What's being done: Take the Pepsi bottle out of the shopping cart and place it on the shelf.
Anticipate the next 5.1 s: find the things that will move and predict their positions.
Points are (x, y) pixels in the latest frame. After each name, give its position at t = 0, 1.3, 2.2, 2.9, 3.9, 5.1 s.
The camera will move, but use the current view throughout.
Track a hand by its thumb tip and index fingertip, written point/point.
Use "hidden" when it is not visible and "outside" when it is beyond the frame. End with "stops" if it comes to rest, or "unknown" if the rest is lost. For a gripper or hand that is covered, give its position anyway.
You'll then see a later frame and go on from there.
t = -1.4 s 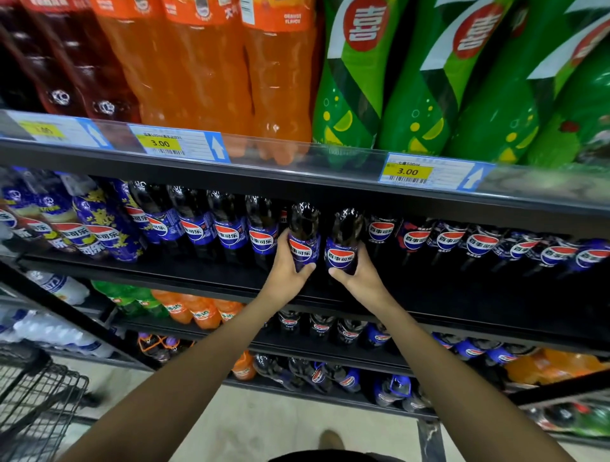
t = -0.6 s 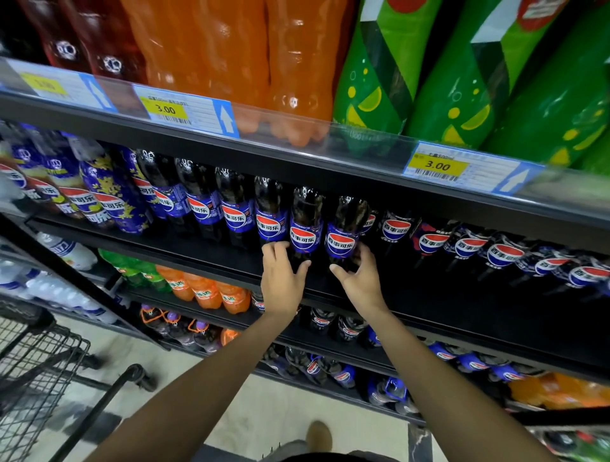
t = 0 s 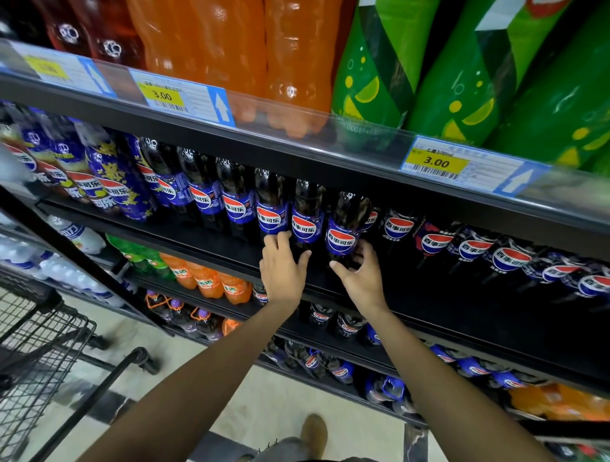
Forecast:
left hand: (307, 252)/(289, 235) (33, 335)/(17, 316) outside outside outside outside
right hand: (330, 262)/(350, 238) (77, 333)/(103, 316) outside outside outside outside

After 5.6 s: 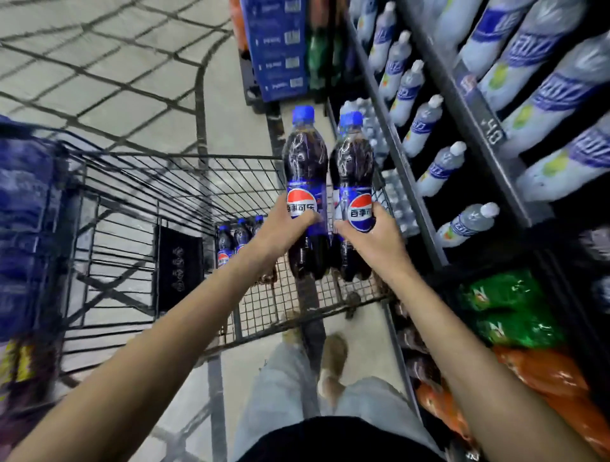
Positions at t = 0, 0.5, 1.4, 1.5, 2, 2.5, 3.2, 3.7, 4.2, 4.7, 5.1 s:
Pepsi bottle with blue label: (306, 194) (340, 263) outside outside hidden hidden hidden hidden outside outside outside
Pepsi bottle with blue label: (354, 197) (416, 277) hidden hidden hidden hidden hidden hidden hidden hidden hidden
left hand: (318, 217)/(309, 208) (351, 286)/(348, 271) outside outside unknown
right hand: (333, 225)/(344, 216) (375, 304)/(390, 284) outside outside unknown

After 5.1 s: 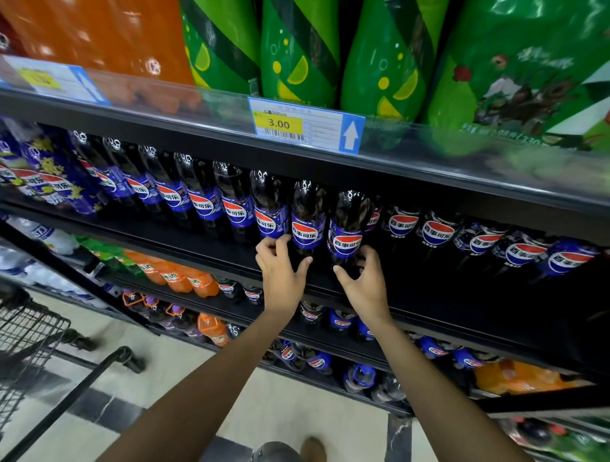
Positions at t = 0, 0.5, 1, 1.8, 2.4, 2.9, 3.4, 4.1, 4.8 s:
left hand: (308, 259)/(289, 239) (308, 254)/(288, 239) (270, 298)/(258, 283) outside outside outside outside outside outside
right hand: (334, 266)/(355, 246) (334, 266)/(355, 246) (313, 302)/(322, 295) outside outside outside outside outside outside

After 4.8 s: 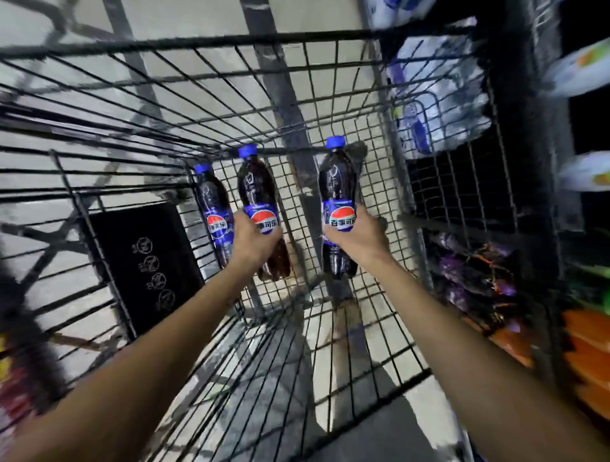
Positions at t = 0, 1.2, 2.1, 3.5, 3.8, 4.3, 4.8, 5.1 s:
Pepsi bottle with blue label: (262, 213) outside outside outside outside outside outside outside
Pepsi bottle with blue label: (338, 209) outside outside outside outside outside outside outside
left hand: (278, 228)/(254, 214) outside outside outside outside outside outside outside
right hand: (322, 228)/(339, 216) outside outside outside outside outside outside outside

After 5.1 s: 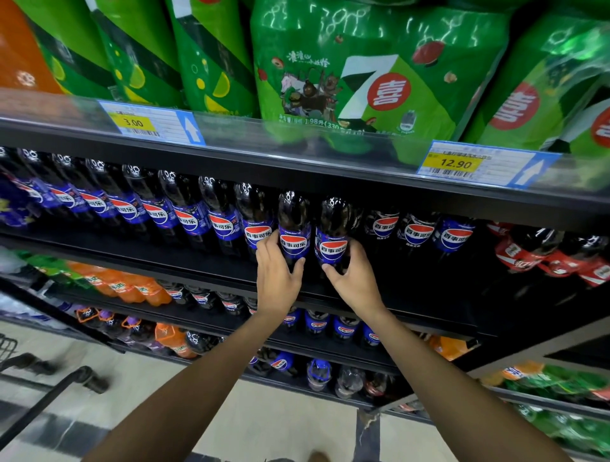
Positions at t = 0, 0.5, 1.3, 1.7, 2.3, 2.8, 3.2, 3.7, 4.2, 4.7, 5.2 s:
left hand: (301, 258)/(278, 231) (297, 258)/(277, 243) (291, 259)/(274, 247) (242, 300)/(231, 281) outside outside outside outside outside outside outside
right hand: (322, 264)/(337, 238) (321, 261)/(336, 236) (322, 259)/(340, 241) (276, 297)/(290, 283) outside outside outside outside outside outside outside

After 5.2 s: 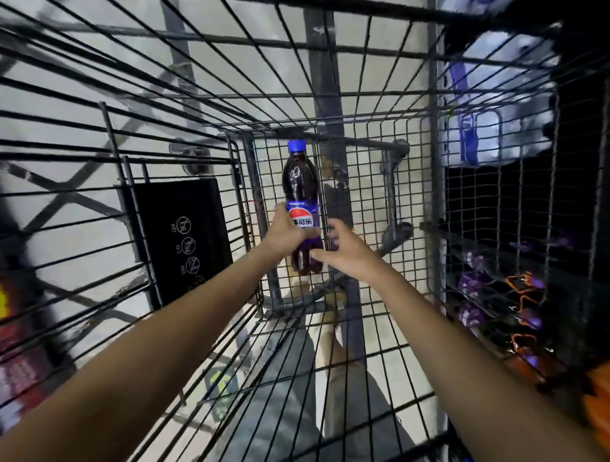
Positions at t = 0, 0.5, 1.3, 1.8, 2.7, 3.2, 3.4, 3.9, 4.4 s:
Pepsi bottle with blue label: (302, 208) (418, 252) outside outside outside outside outside outside outside
left hand: (319, 232)/(297, 209) (434, 250)/(417, 230) outside outside outside outside outside outside outside
right hand: (308, 251)/(322, 220) (389, 316)/(392, 281) outside outside outside outside outside outside outside

